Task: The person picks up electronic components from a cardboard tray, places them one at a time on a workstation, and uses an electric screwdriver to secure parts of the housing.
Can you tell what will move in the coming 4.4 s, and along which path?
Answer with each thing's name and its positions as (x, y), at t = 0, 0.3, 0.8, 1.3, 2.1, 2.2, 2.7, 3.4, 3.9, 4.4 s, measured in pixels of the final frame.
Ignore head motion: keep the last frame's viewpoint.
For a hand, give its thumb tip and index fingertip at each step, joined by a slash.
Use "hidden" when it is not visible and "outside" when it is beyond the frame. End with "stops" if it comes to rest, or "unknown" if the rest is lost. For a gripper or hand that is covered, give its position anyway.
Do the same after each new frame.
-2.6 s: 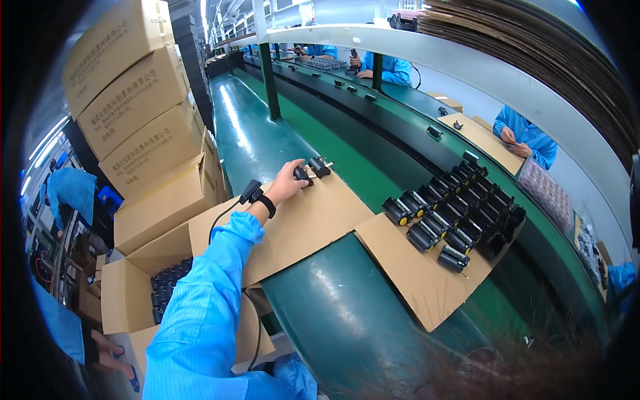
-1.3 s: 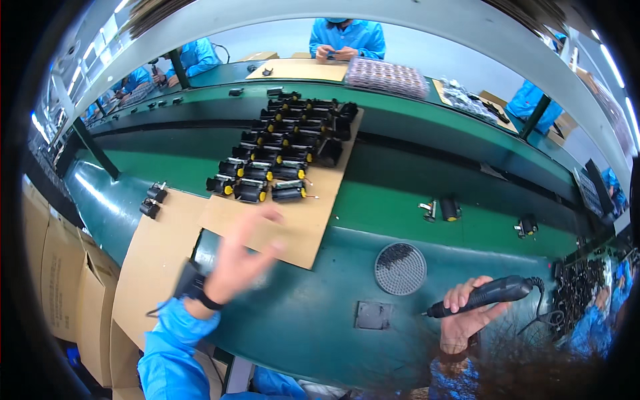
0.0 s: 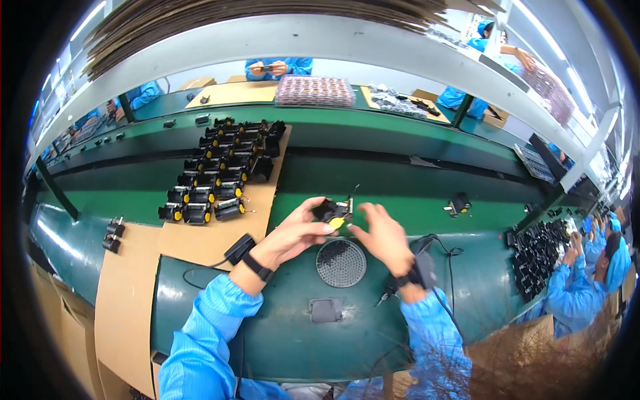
black plastic printer housing: (331, 213) (312, 221) (320, 231) (334, 247) (341, 267) (340, 267) (352, 276) (355, 280) stops
small print head with orange ribbon: (348, 207) (343, 201) (368, 211) (353, 259) (343, 259) (342, 259) (346, 264) (351, 266) (352, 267) (356, 266)
left hand: (330, 226)/(329, 196) (306, 223)/(306, 205) (318, 236)/(322, 214) (319, 244)/(330, 226) (349, 282)/(345, 243) (348, 282)/(346, 243) (335, 263)/(351, 262) (340, 265)/(357, 265) (346, 271)/(358, 266) (352, 285)/(352, 253)
right hand: (353, 226)/(364, 208) (340, 202)/(346, 201) (365, 205)/(367, 195) (371, 254)/(379, 240) (362, 261)/(374, 254) (362, 263)/(372, 253) (347, 272)/(353, 252) (353, 273)/(356, 256) (351, 274)/(362, 245) (371, 267)/(373, 241)

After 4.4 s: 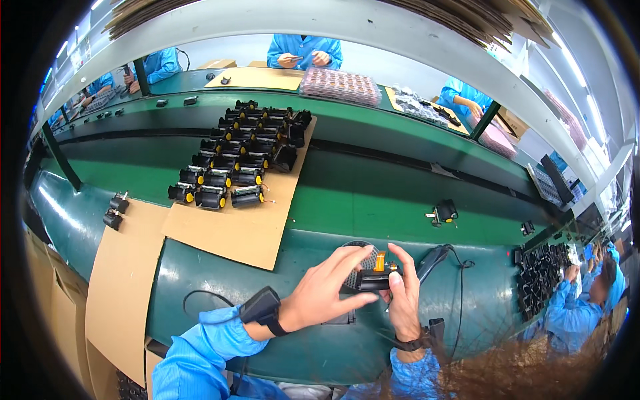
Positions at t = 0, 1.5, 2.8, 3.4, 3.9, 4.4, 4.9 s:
black plastic printer housing: (376, 281) (249, 211) stops
black plastic printer housing: (446, 211) (355, 270) (337, 264) (339, 262) (343, 268) (350, 282) (353, 284)
small print head with orange ribbon: (379, 269) (248, 199) stops
small print head with orange ribbon: (434, 215) (434, 215) (395, 236) (342, 269) (336, 262) (332, 266) (336, 267)
left hand: (370, 287)/(373, 255) (340, 253)/(355, 264) (332, 275)/(342, 252) (333, 272)/(337, 244) (343, 287)/(340, 245) (326, 269)/(345, 269) (334, 275)/(346, 273)
right hand: (389, 271)/(392, 244) (357, 284)/(348, 248) (397, 234)/(397, 223) (360, 265)/(372, 252) (353, 272)/(366, 257) (344, 279)/(349, 253) (348, 278)/(356, 252)

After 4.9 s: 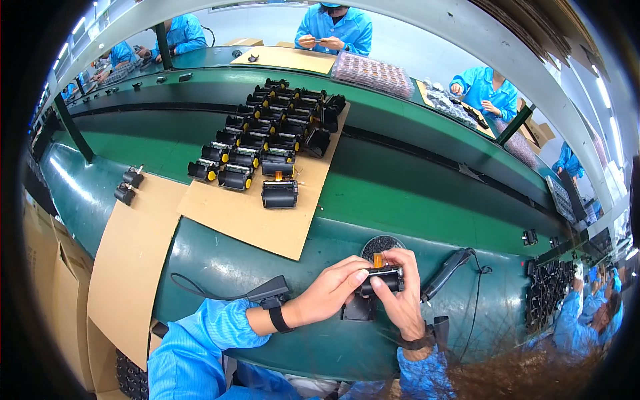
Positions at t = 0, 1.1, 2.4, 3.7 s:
black electric screwdriver: (445, 273) (442, 276) (453, 262) (451, 292)
black plastic printer housing: (381, 281) (363, 310) stops
small print head with orange ribbon: (379, 267) (366, 293) (360, 290) (360, 289)
left hand: (364, 271)/(374, 269) (350, 323)/(369, 296) (348, 322)/(361, 297) (351, 322)/(362, 297)
right hand: (377, 275)/(388, 249) (444, 277)/(462, 265) (488, 278)/(452, 245) (496, 311)/(459, 278)

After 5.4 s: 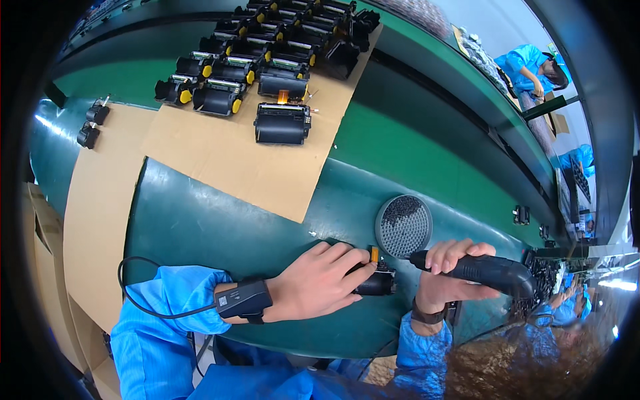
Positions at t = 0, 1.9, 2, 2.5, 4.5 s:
black electric screwdriver: (475, 270) (442, 305) (443, 306) (451, 286) hidden
black plastic printer housing: (372, 281) (371, 281) (372, 281) (370, 277) (84, 154)
left hand: (354, 295)/(371, 265) (357, 295)/(369, 257) (357, 295)/(369, 257) (356, 293)/(369, 255) (94, 157)/(77, 141)
right hand: (502, 300)/(476, 249) (466, 345)/(437, 283) (461, 345)/(432, 284) (482, 320)/(447, 262) (478, 235)/(465, 234)

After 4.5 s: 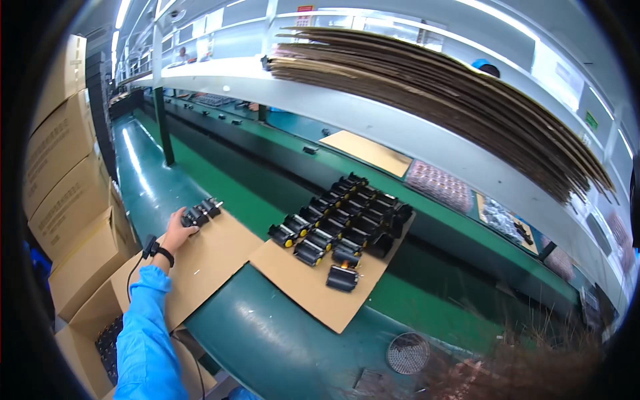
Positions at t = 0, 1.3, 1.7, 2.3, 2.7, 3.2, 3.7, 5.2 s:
black electric screwdriver: hidden (463, 366) (457, 371) (459, 371) (460, 372) (470, 376) (462, 372) (438, 387)
black plastic printer housing: (342, 279) (342, 279) (346, 281) (378, 382) stops
small print head with orange ribbon: (344, 268) (344, 268) (355, 296) (374, 342) (385, 368) stops
left hand: (194, 228)/(184, 205) (324, 280)/(330, 263) (336, 287)/(336, 281) (364, 394)/(386, 373) (368, 393)/(390, 374) (365, 394)/(386, 374) stops
right hand: (478, 364)/(466, 365) (471, 355)/(463, 354) (469, 358)/(460, 358) (466, 361)/(457, 360) (467, 361)/(458, 360) (494, 376)/(473, 360) (482, 391)/(460, 357) outside/(438, 376)

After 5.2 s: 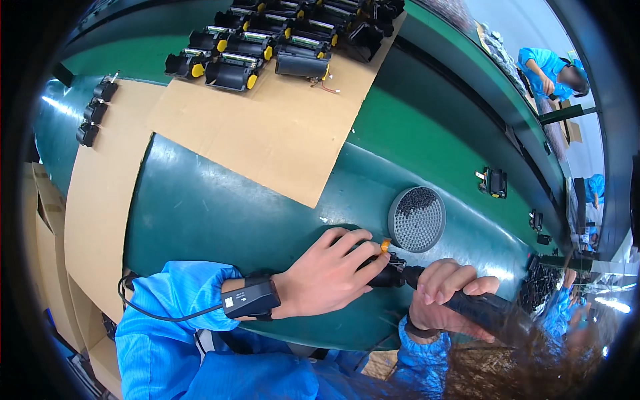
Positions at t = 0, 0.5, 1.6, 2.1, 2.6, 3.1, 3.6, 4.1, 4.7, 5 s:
black electric screwdriver: (470, 302) (469, 302) (498, 281) (488, 266) (487, 264) (471, 307) (460, 305) (455, 303) (496, 255) (461, 232)
black plastic printer housing: (382, 272) (382, 272) (380, 271) (381, 273) (381, 272) (380, 274) (379, 275) (377, 275) (387, 274) (316, 249)
left hand: (365, 286)/(386, 257) (365, 287)/(386, 257) (363, 286)/(381, 249) (363, 287)/(381, 250) (364, 287)/(382, 250) (364, 288)/(380, 249) (367, 289)/(383, 249) (367, 289)/(382, 250) (376, 289)/(393, 249) (324, 265)/(324, 216)
right hand: (488, 344)/(472, 286) (484, 346)/(468, 286) (520, 316)/(511, 258) (511, 299)/(491, 243) (510, 296)/(486, 243) (506, 347)/(487, 290) (482, 349)/(457, 281) (470, 348)/(443, 282) (515, 245)/(502, 231) (479, 221)/(462, 217)

